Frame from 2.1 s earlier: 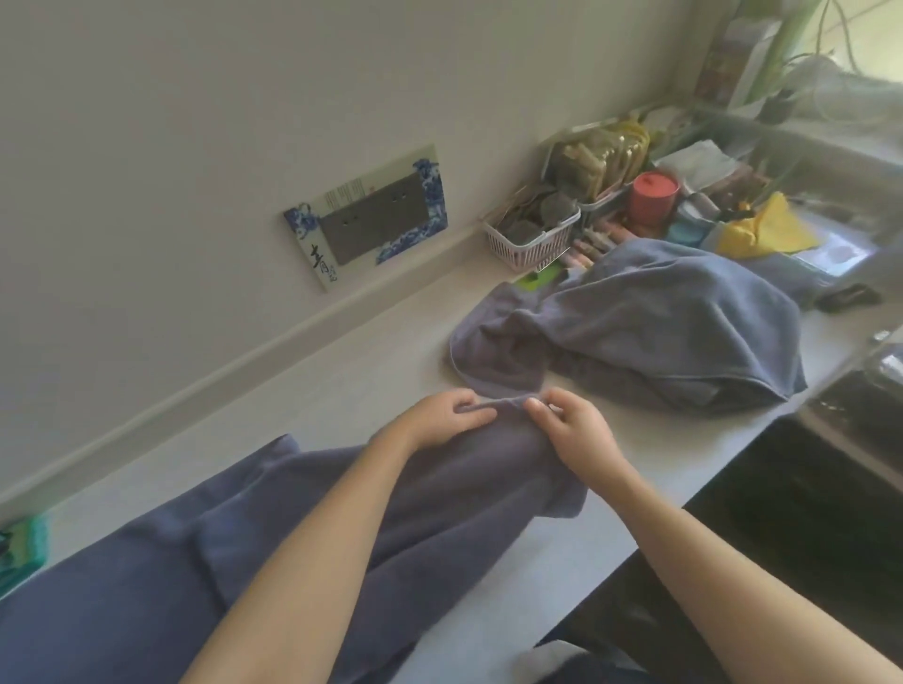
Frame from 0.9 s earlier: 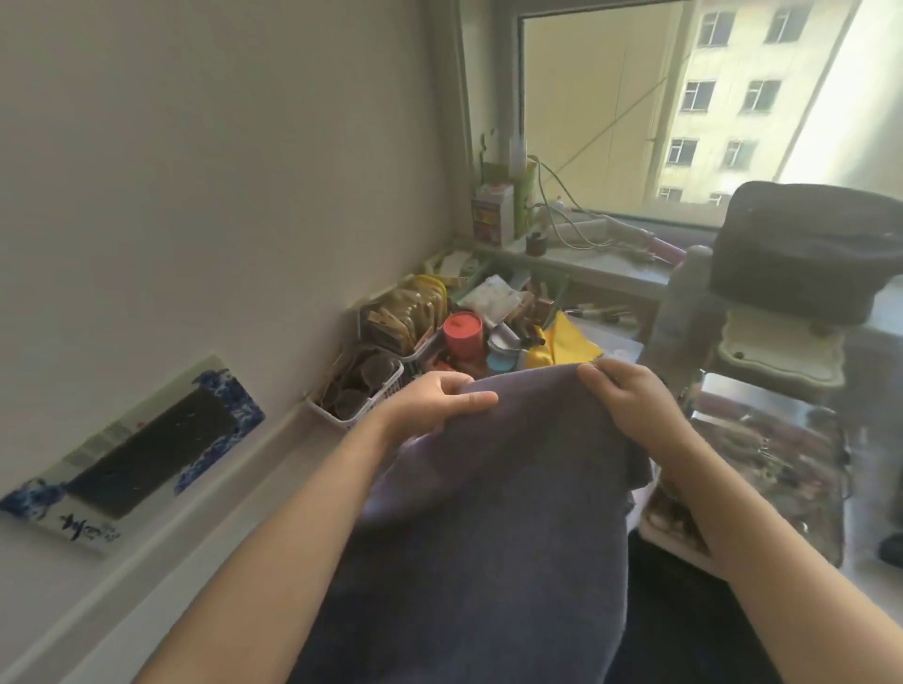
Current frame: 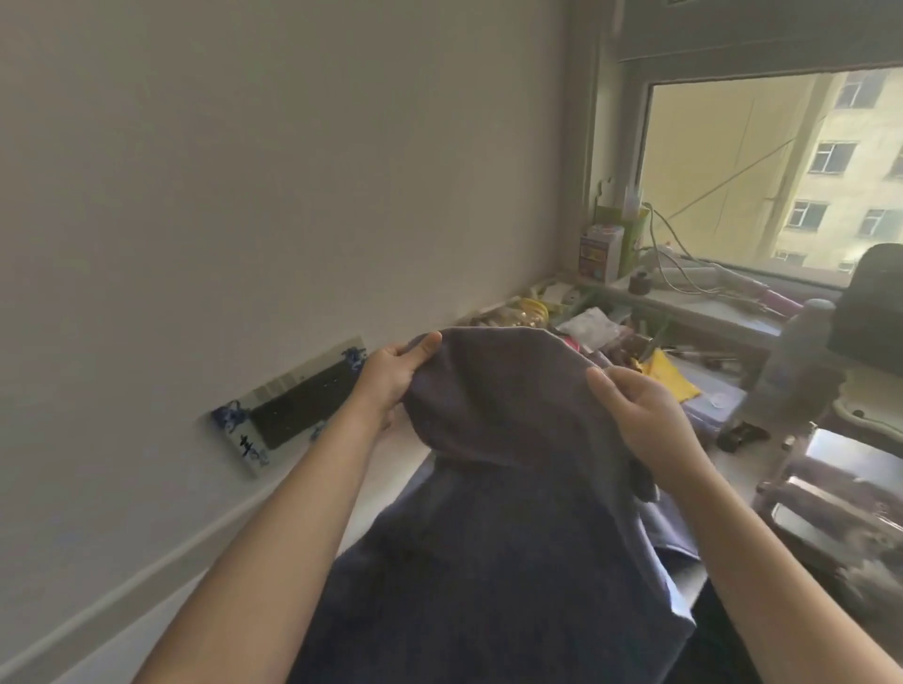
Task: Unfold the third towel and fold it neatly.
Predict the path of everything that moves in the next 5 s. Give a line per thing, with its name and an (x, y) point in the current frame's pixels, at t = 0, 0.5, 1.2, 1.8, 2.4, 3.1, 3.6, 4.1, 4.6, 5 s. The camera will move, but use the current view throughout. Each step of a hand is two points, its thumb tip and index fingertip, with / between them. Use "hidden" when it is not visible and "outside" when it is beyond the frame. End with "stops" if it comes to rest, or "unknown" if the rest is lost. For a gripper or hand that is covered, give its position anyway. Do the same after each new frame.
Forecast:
gray-purple towel: (494, 550) outside outside outside outside outside outside outside outside outside
left hand: (441, 336)/(438, 356) outside/(9, 595) outside outside outside outside outside outside outside outside
right hand: (587, 368)/(580, 397) outside outside outside outside outside/(263, 634) (267, 604)/(286, 592) (274, 582)/(277, 567) (233, 662)/(250, 609) outside

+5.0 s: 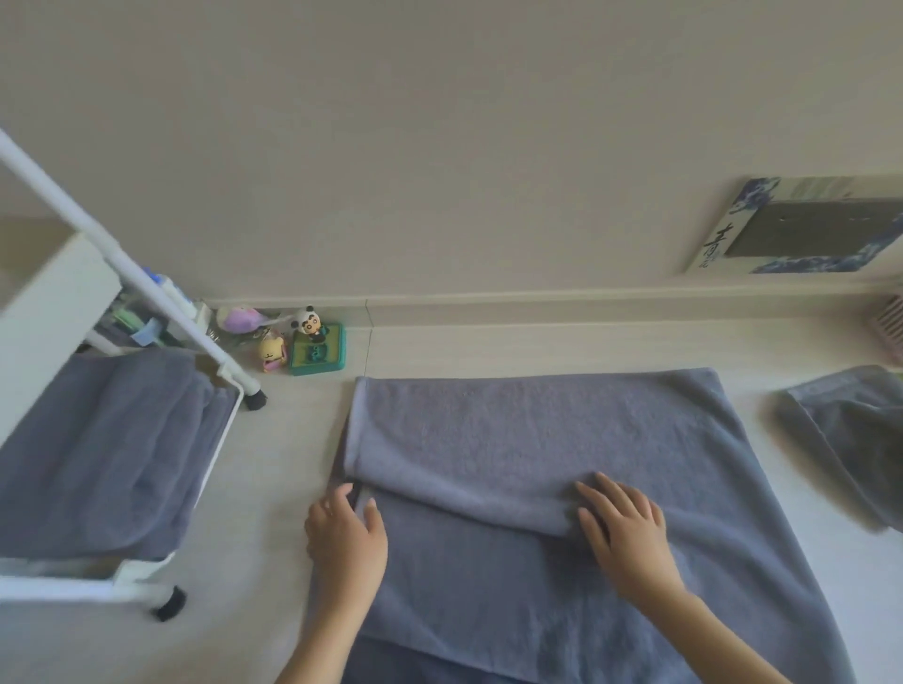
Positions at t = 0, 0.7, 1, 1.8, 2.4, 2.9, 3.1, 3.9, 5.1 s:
gray-purple towel: (564, 529) (551, 545) (552, 552) (528, 556) (537, 562) (536, 563) (530, 560) (525, 557) (535, 545)
left hand: (367, 509)/(349, 499) (301, 640)/(300, 658) (317, 617)/(308, 635) (340, 577)/(316, 590) (329, 591)/(311, 615) (306, 607)/(298, 594) (309, 607)/(295, 582) (471, 631)/(463, 564) (361, 437)/(348, 417)
right hand: (578, 501)/(577, 497) (554, 517)/(583, 471) (557, 595)/(576, 549) outside outside outside outside (616, 648)/(637, 596) (476, 539)/(498, 499)

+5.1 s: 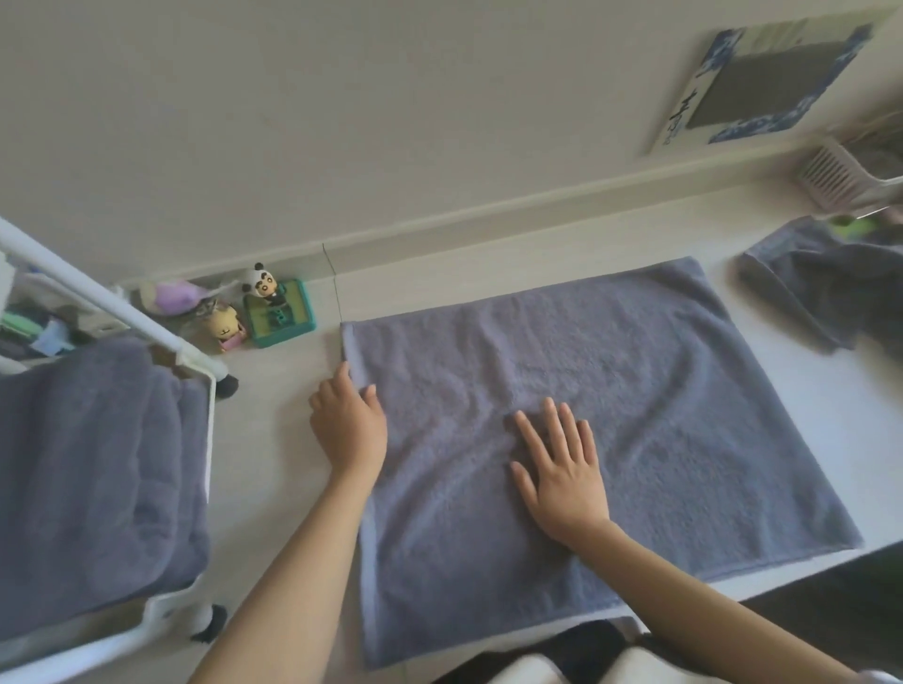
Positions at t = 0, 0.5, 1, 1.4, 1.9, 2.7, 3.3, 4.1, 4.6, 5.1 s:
gray-purple towel: (571, 444) (555, 441) (555, 436) (548, 444) (557, 422) (587, 409) (618, 402) (680, 447) (722, 443) (692, 426)
left hand: (365, 392)/(344, 374) (372, 386)/(360, 356) (487, 416)/(466, 376) (501, 402)/(482, 358) (502, 349)/(471, 315) (458, 427)/(436, 402) (477, 490)/(485, 485) (565, 545)/(542, 535) (688, 423)/(655, 411) (618, 370)/(597, 365)
right hand: (516, 455)/(523, 414) (511, 451)/(523, 413) (556, 391)/(569, 355) (671, 400)/(689, 371) (618, 315)/(619, 289) (609, 398)/(599, 369) (497, 569)/(500, 530) (695, 567)/(693, 576) (807, 473)/(811, 483) (776, 456)/(773, 453)

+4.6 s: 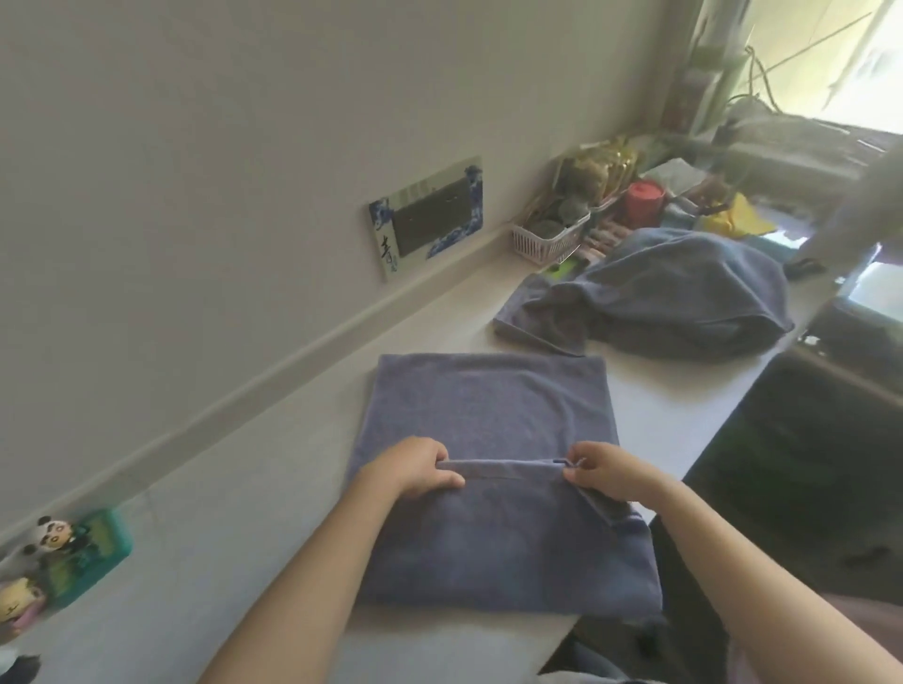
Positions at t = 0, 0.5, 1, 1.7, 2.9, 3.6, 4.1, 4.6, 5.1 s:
gray-purple towel: (497, 479) (493, 472) (493, 470) (490, 468) (468, 527) (468, 489) (469, 483) (473, 475) (477, 474)
left hand: (465, 476)/(441, 478) (418, 453)/(404, 456) (415, 450)/(410, 445) (425, 508)/(410, 494) (458, 572)/(449, 577) (422, 436)/(409, 440) (445, 485)/(426, 452) (356, 494)/(334, 482) (359, 480)/(348, 492)
right hand: (562, 473)/(570, 478) (558, 465)/(562, 462) (557, 456)/(571, 454) (548, 501)/(550, 479) (529, 549)/(538, 554) (484, 418)/(492, 410) (479, 456)/(478, 432) (486, 439)/(494, 408) (448, 472)/(454, 445)

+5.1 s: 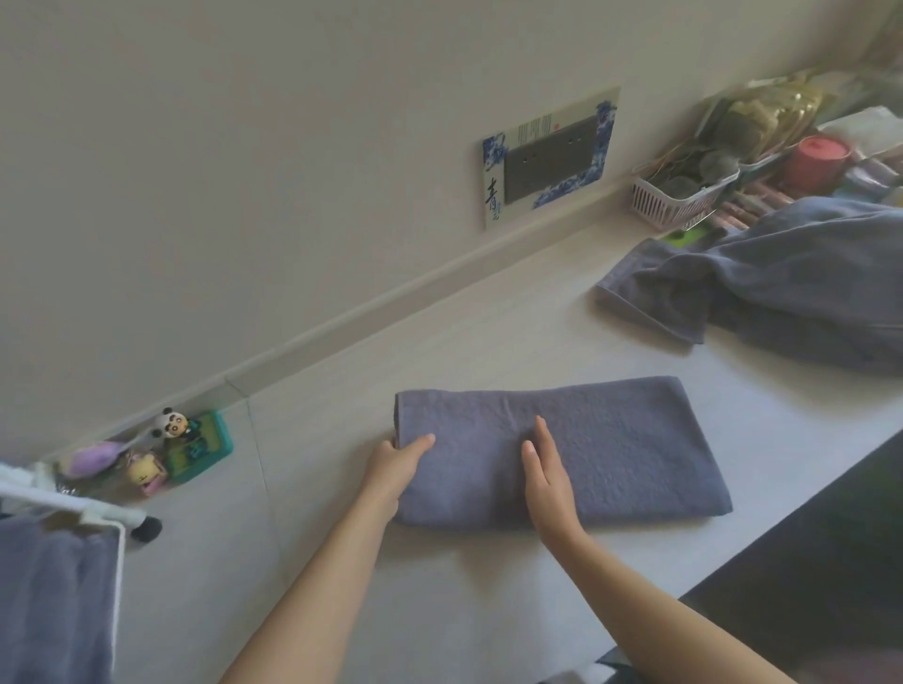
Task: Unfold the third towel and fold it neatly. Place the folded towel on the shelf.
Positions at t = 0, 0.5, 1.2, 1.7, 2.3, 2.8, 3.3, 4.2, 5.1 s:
gray-purple towel: (557, 454) (599, 450) (631, 441) (623, 448) (598, 460) (429, 467) (19, 522) outside outside
left hand: (434, 435)/(422, 444) (568, 381)/(528, 366) (703, 428)/(688, 417) (630, 434)/(599, 395) (562, 450)/(528, 453) (372, 477)/(386, 475) outside outside outside
right hand: (527, 446)/(536, 419) (676, 411)/(663, 404) (705, 414)/(684, 425) (684, 427)/(683, 424) (636, 422)/(645, 449) (458, 428)/(451, 425) (106, 432)/(124, 420) outside outside

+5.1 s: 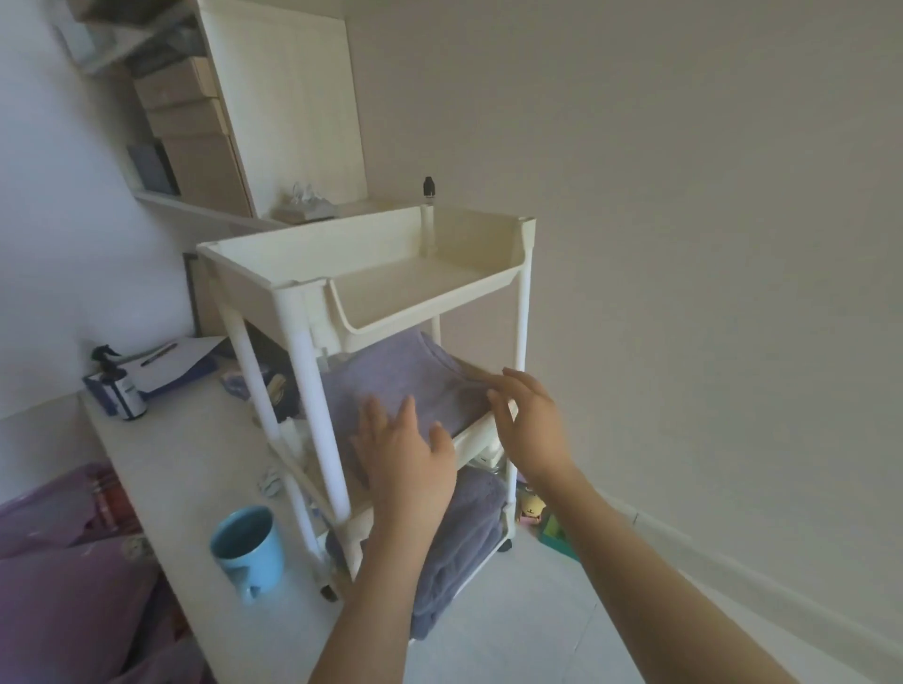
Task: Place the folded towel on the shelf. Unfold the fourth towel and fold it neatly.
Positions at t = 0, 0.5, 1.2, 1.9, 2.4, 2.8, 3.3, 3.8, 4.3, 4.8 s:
gray-purple towel: (402, 395) (445, 417) stops
left hand: (430, 419)/(402, 389) (833, 677)/outside unknown
right hand: (494, 390)/(487, 376) outside unknown

